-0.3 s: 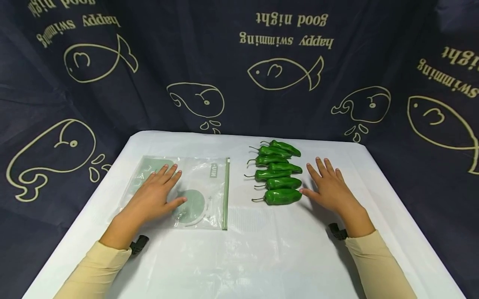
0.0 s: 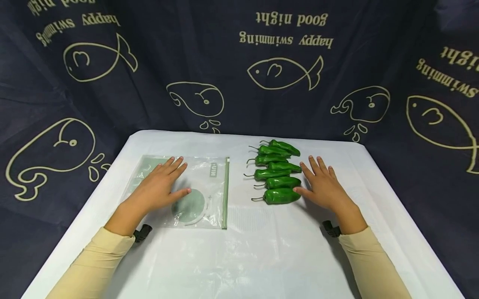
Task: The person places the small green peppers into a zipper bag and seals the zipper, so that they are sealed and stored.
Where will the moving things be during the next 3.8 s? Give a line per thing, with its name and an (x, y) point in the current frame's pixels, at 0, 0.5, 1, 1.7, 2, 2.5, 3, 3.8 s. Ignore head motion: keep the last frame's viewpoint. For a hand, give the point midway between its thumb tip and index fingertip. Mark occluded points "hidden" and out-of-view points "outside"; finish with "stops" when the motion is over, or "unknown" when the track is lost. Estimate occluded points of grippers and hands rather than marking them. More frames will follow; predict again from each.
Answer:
left hand: (188, 178) (201, 179) (209, 180) (219, 181) (223, 183) (228, 183) (231, 187) (226, 189)
right hand: (300, 176) (287, 176) unknown

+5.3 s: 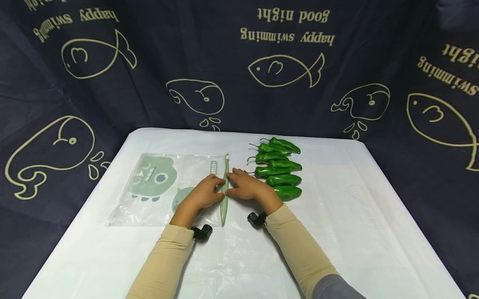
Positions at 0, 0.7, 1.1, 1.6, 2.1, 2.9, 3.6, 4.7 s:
left hand: (224, 189) (225, 193) (225, 197) (223, 199) (222, 196) (219, 188) stops

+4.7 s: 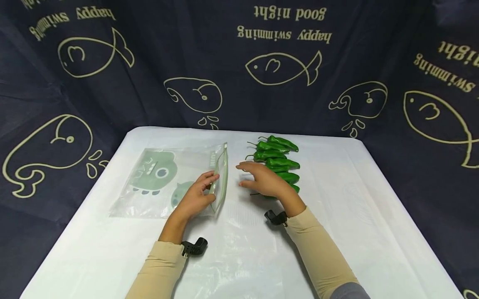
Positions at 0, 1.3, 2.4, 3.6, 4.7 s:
small green pepper: (280, 191) (280, 191) (280, 193) (268, 186) (247, 184)
right hand: (238, 176) (286, 187) (284, 193) (272, 188) (251, 186)

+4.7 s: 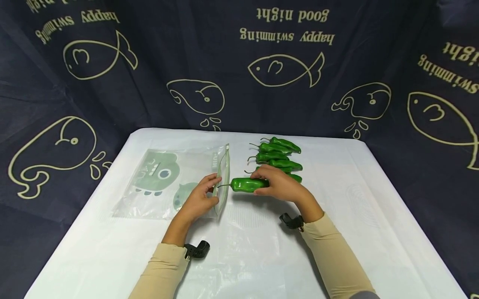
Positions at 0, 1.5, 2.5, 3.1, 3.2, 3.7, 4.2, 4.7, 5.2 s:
small green pepper: (249, 185) (245, 188) (236, 190) (233, 191) (232, 192) (226, 193) (223, 197) (221, 201) (219, 203)
right hand: (253, 188) (248, 191) (237, 191) (232, 192) (232, 194) (226, 197) (223, 201) (223, 204) (225, 204)

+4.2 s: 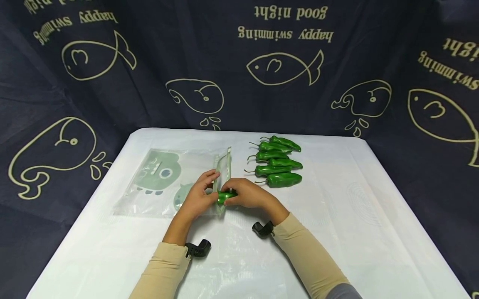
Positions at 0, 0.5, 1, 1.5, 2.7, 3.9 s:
small green pepper: (222, 197) (220, 200) (218, 202) (217, 204) (215, 207) (214, 209)
right hand: (222, 200) (223, 204) (225, 203) (224, 205) (225, 208) (249, 187)

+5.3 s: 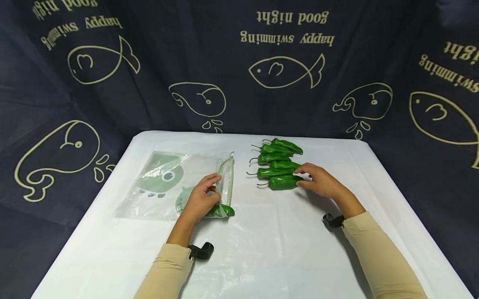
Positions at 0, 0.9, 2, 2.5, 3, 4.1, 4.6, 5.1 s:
small green pepper: (286, 182) (286, 182) (284, 185) (281, 183) (274, 179) (258, 185) (254, 187) (251, 189)
right hand: (297, 179) (293, 182) (292, 184) (288, 185) (282, 184) (266, 189) (259, 190) (257, 191)

